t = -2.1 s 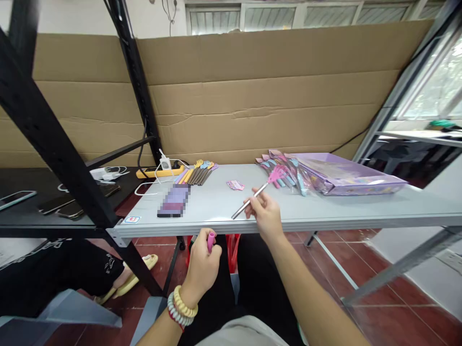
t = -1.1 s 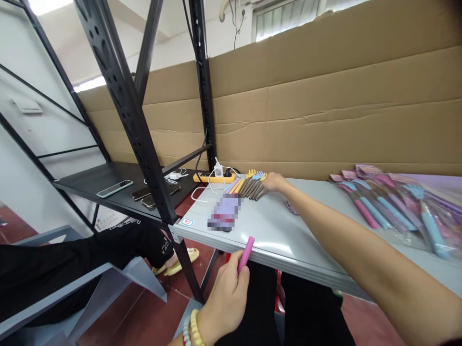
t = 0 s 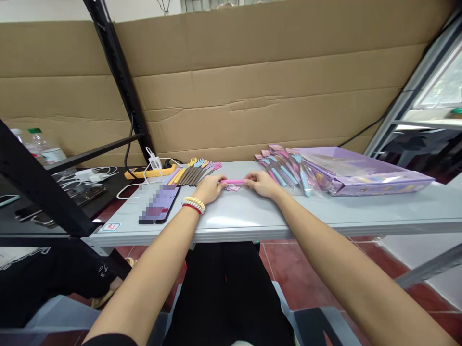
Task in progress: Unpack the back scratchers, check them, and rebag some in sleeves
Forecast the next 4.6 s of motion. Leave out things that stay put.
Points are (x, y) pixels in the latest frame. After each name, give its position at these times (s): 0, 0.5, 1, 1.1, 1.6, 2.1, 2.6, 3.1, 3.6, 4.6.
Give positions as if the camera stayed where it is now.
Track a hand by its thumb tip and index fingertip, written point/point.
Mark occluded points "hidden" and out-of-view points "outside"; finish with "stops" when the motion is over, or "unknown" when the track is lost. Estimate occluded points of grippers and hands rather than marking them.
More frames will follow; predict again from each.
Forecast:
pink handle grip: (235, 182) (235, 180) (224, 171) (206, 166) (176, 170) (178, 171) (172, 176) stops
left hand: (224, 182)/(227, 180) (225, 180)/(226, 181) (214, 177)/(215, 177) (204, 174)/(203, 174) (177, 171)/(169, 174) (179, 175)/(174, 174) (234, 184)/(229, 173) (239, 190)/(230, 178) (236, 185)/(227, 180) (226, 181)/(222, 181)
right hand: (242, 182)/(243, 183) (247, 181)/(245, 179) (248, 183)/(244, 170) (249, 185)/(245, 169) (248, 186)/(243, 177) (247, 186)/(244, 182) (246, 185)/(245, 183) (248, 183)/(247, 183) (280, 172)/(281, 170) (298, 185)/(312, 179)

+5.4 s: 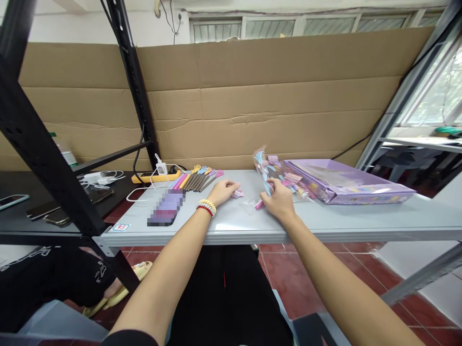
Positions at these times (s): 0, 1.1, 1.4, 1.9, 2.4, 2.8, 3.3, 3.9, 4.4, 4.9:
blue claw back scratcher with metal shaft: (266, 176) (233, 215) (245, 240) (238, 229) (254, 216) (255, 241) (320, 169) (288, 164) (260, 170) (263, 158)
blue handle grip: (271, 191) (257, 248) (274, 283) (266, 264) (268, 245) (283, 269) (302, 207) (277, 194) (269, 193) (265, 185)
clear plastic sleeve: (264, 171) (239, 213) (247, 228) (239, 219) (229, 184) (206, 163) (247, 278) (251, 239) (239, 255) (251, 259)
pink label card: (260, 154) (211, 174) (217, 185) (206, 179) (211, 168) (198, 145) (268, 204) (253, 198) stops
left hand: (240, 184)/(237, 188) (247, 218)/(244, 220) (260, 247)/(256, 242) (244, 228)/(241, 224) (242, 194)/(239, 198) (213, 178)/(208, 179) (264, 238)/(258, 234) (249, 219)/(247, 213) (251, 205)/(250, 200) (249, 201)/(248, 199)
right hand: (264, 193)/(264, 182) (269, 269)/(271, 264) (269, 296)/(264, 290) (275, 285)/(269, 278) (269, 250)/(258, 251) (278, 273)/(276, 271) (280, 196)/(276, 193) (250, 199)/(265, 197) (256, 187)/(257, 192) (249, 184)/(250, 190)

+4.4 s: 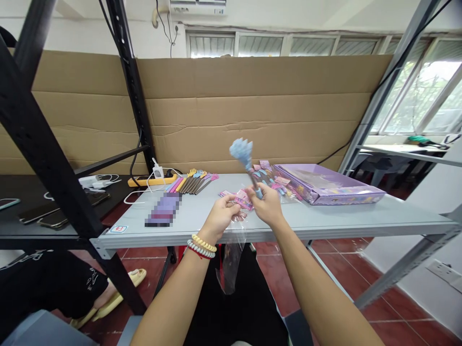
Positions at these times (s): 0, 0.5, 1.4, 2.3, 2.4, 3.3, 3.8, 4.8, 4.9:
blue claw back scratcher with metal shaft: (250, 173) (253, 162) (250, 182) (274, 187) (274, 188) (268, 182) (268, 193) (267, 221) (274, 231)
blue handle grip: (259, 193) (256, 186) (257, 205) (279, 212) (279, 213) (272, 207) (262, 220) (238, 249) (239, 262)
clear plastic sleeve: (233, 250) (244, 252) (252, 270) (271, 271) (271, 273) (255, 229) hidden hidden hidden
pink label card: (243, 200) (242, 198) (243, 202) (227, 188) (227, 190) (227, 195) stops
left hand: (244, 205)/(242, 201) (242, 201)/(241, 200) (245, 211)/(243, 209) (229, 185)/(227, 187) (229, 188)/(227, 189) (249, 200)/(243, 201) (221, 199)/(217, 199) (242, 250)/(238, 263) (255, 268)/(236, 279)
right hand: (248, 188)/(249, 193) (242, 186)/(243, 191) (244, 212)/(251, 216) (263, 213)/(266, 216) (263, 213)/(266, 216) (256, 212)/(259, 211) unknown

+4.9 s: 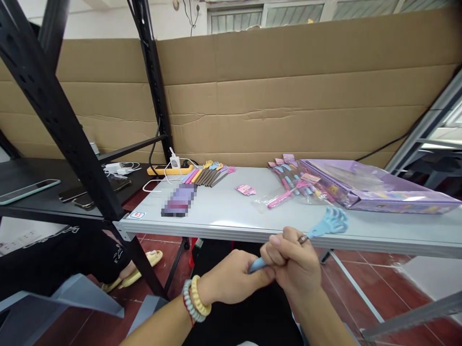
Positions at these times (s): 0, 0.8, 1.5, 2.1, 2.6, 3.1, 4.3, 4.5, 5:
blue claw back scratcher with metal shaft: (303, 238) (259, 198) (235, 176) (218, 164) (215, 169) (217, 173) hidden hidden hidden
blue handle grip: (257, 265) (203, 184) hidden hidden (201, 177) stops
pink claw back scratcher with metal shaft: (293, 190) (293, 190) (293, 190) (293, 190) (293, 190) (293, 190) (287, 191) (289, 190) (297, 157)
pink handle grip: (279, 201) (279, 201) (279, 201) (279, 201) (279, 201) (279, 201) (271, 200) (276, 200) (281, 189)
clear plastic sleeve: (287, 195) (287, 195) (287, 195) (287, 195) (287, 195) (287, 195) (275, 196) (280, 196) (308, 132)
pink label card: (310, 179) (310, 179) (310, 179) (310, 179) (310, 179) (310, 179) (308, 178) (305, 175) (321, 95)
left hand: (276, 276)/(252, 284) (206, 189)/(203, 194) (259, 133)/(254, 154) (211, 161)/(209, 162) (220, 171)/(217, 178) (233, 190)/(233, 193) (245, 193)/(242, 180) (242, 187)/(238, 176) (275, 208)/(269, 198)

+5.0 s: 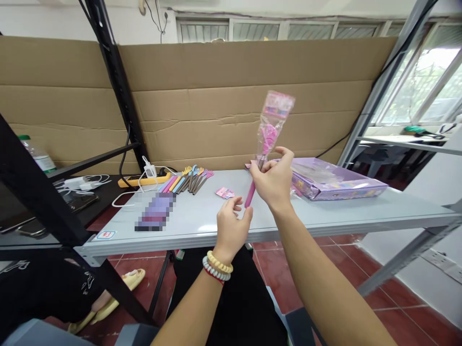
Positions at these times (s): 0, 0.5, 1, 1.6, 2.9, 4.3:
pink claw back scratcher with metal shaft: (263, 160) (251, 164) (255, 166) (245, 187) (185, 191) (187, 194)
pink handle grip: (251, 191) (240, 195) (250, 194) (235, 211) (186, 216) (188, 219)
clear plastic sleeve: (268, 137) (256, 136) (256, 124) (271, 127) (205, 273) (205, 284)
pink label card: (279, 104) (263, 111) (263, 93) (306, 70) (229, 214) (227, 190)
left hand: (251, 209)/(245, 200) (248, 211)/(239, 205) (261, 207)/(258, 204) (252, 212)/(241, 221) (222, 225)/(205, 223) (216, 227)/(204, 226)
right hand: (257, 166)/(271, 151) (243, 145)/(250, 159) (247, 129)/(252, 136) (284, 91)/(282, 100) (236, 207)/(232, 211) (225, 185)/(230, 189)

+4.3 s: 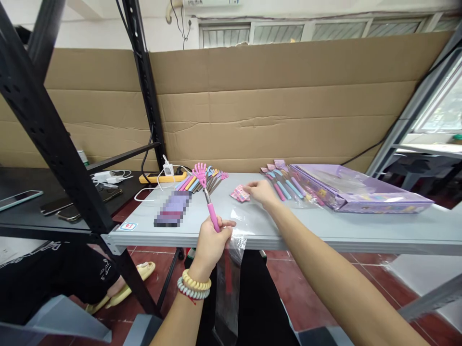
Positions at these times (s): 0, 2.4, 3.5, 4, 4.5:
pink claw back scratcher with metal shaft: (206, 193) (260, 176) (304, 275) (316, 282) (298, 267)
pink handle grip: (214, 217) (248, 191) (260, 305) (259, 326) (231, 302)
left hand: (233, 229)/(220, 227) (244, 191)/(247, 197) (282, 317)/(256, 335) (274, 337)/outside (234, 308)/(201, 335)
right hand: (241, 187)/(246, 192) (253, 176)/(252, 181) (281, 266)/(307, 289) (291, 280)/(318, 301) (332, 244)/(344, 258)

